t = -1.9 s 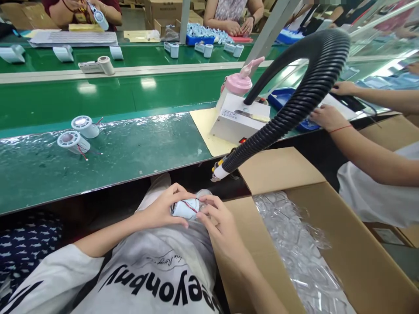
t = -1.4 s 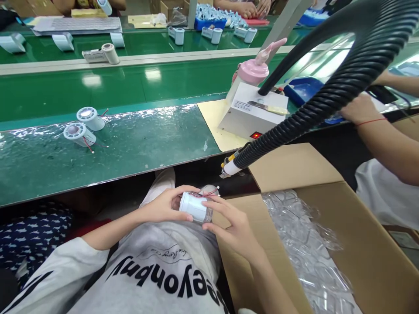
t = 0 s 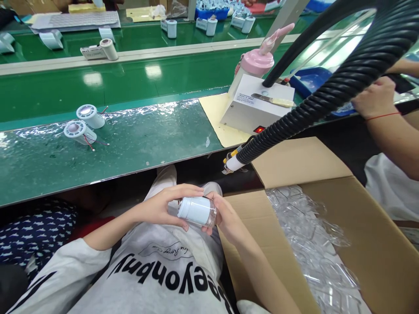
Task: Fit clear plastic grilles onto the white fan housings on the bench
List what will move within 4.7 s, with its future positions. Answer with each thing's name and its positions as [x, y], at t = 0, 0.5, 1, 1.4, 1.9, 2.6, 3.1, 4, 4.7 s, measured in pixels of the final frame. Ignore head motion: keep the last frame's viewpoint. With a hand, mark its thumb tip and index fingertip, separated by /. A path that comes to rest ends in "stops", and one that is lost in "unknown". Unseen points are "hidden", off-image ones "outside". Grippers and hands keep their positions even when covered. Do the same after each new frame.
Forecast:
white fan housing with wires: [194, 210] [211, 181] [203, 176] [206, 177] [204, 180] [205, 199] [204, 207] [204, 209] hidden
clear plastic grille: [209, 215] [217, 189] [209, 185] [211, 185] [211, 190] [216, 206] [215, 214] [214, 214] hidden
left hand: [190, 232]/[206, 195] [211, 191]/[223, 164] [209, 187]/[216, 166] [214, 189]/[221, 169] [205, 195]/[216, 171] [200, 218]/[222, 184] [198, 224]/[223, 195] [200, 229]/[218, 193] unknown
right hand: [213, 195]/[204, 205] [226, 175]/[218, 182] [222, 176]/[212, 175] [221, 174]/[211, 175] [226, 177]/[211, 178] [220, 218]/[223, 197] [233, 201]/[218, 205] [215, 224]/[215, 197] [241, 206]/[237, 190]

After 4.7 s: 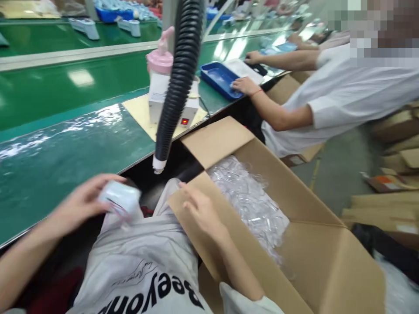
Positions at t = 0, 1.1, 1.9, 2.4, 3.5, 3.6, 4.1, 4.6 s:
white fan housing with wires: hidden outside [137, 213] [142, 214] [151, 205] [151, 209] [149, 217] [153, 198]
clear plastic grille: hidden hidden [163, 205] [161, 211] [170, 204] [169, 207] [167, 214] [168, 201]

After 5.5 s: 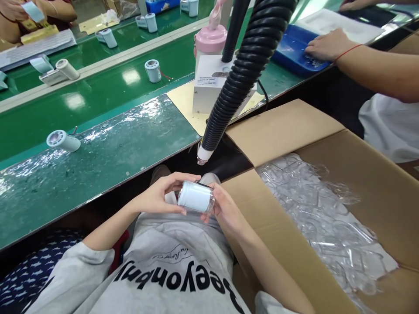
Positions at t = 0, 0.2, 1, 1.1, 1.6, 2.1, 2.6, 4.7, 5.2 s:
white fan housing with wires: [194, 197] [195, 204] [192, 210] [192, 210] [189, 204] [191, 208] [190, 211] [128, 82] [127, 86]
white fan housing with wires: [63, 140] [63, 140] [63, 140] [63, 140] [63, 140] [63, 140] [63, 140] [63, 140] [62, 149]
clear plastic grille: [209, 201] [210, 208] [208, 213] [208, 214] [204, 206] [204, 212] [202, 215] [131, 88] [129, 93]
left hand: [185, 217]/[196, 182] [186, 222]/[202, 191] [185, 231]/[197, 188] [184, 231]/[197, 189] [187, 219]/[192, 187] [183, 227]/[198, 187] [182, 230]/[196, 191] [140, 92]/[132, 83] [67, 142]/[51, 148]
right hand: [213, 186]/[205, 195] [215, 187]/[202, 202] [213, 222]/[198, 199] [212, 222]/[197, 199] [196, 227]/[203, 195] [199, 226]/[196, 197] [195, 229]/[194, 200] [272, 171]/[271, 171] unknown

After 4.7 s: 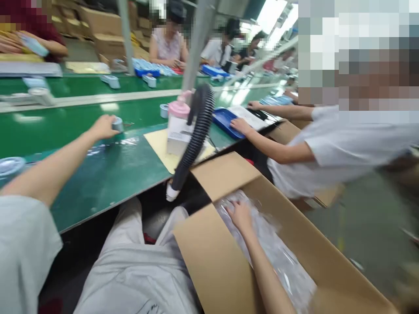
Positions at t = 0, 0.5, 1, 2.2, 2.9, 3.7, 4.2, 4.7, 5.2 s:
white fan housing with wires: [117, 125] [146, 131] stops
white fan housing with wires: [10, 167] [11, 176] [96, 209] [150, 236] [148, 237] [167, 205] [157, 237] [153, 242] [153, 244]
clear plastic grille: [118, 129] [147, 134] stops
clear plastic grille: hidden hidden [195, 234] [163, 235] [162, 238] [175, 210] [171, 239] [169, 242] [168, 245]
left hand: [125, 131]/[118, 123] [22, 168]/outside [99, 188]/[111, 196] [149, 254]/[161, 225] [144, 260]/[158, 217] [166, 214]/[169, 194] [153, 260]/[168, 219] [148, 267]/[164, 224] [145, 271]/[162, 225]

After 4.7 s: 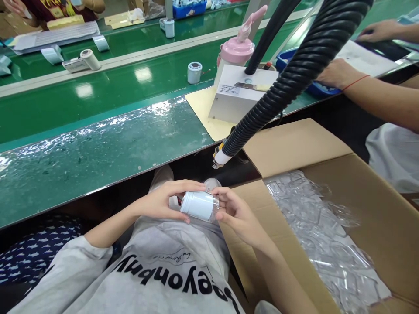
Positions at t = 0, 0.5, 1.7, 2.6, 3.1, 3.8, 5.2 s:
white fan housing with wires: [198, 205] [198, 207] [199, 190] [201, 207] [203, 209] [204, 208] [200, 207]
clear plastic grille: [213, 208] [213, 211] [211, 197] [214, 213] [215, 214] [216, 211] [211, 212]
left hand: [191, 224]/[209, 190] [189, 228]/[207, 191] [195, 204]/[206, 176] [199, 220]/[207, 191] [194, 224]/[209, 186] [191, 221]/[208, 187] [196, 229]/[208, 190]
right hand: [211, 213]/[208, 196] [216, 195]/[205, 202] [213, 176]/[202, 192] [213, 221]/[210, 210] [207, 228]/[206, 202] [206, 222]/[209, 193] [201, 223]/[208, 199]

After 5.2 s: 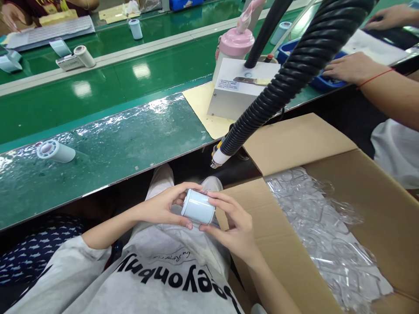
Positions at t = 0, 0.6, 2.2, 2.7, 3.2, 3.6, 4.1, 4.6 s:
white fan housing with wires: [198, 207] [199, 211] [150, 76] stops
white fan housing with wires: [56, 152] [56, 152] hidden [3, 158] [129, 183] [189, 195] [194, 198] [194, 204]
clear plastic grille: [210, 212] [211, 215] [151, 83] stops
clear plastic grille: hidden hidden hidden hidden [198, 196] [204, 198] [212, 199] [209, 208]
left hand: [194, 231]/[206, 190] [193, 231]/[209, 194] [102, 95]/[84, 75] [72, 144]/[60, 151] unknown
right hand: [199, 224]/[206, 200] [201, 233]/[209, 199] unknown

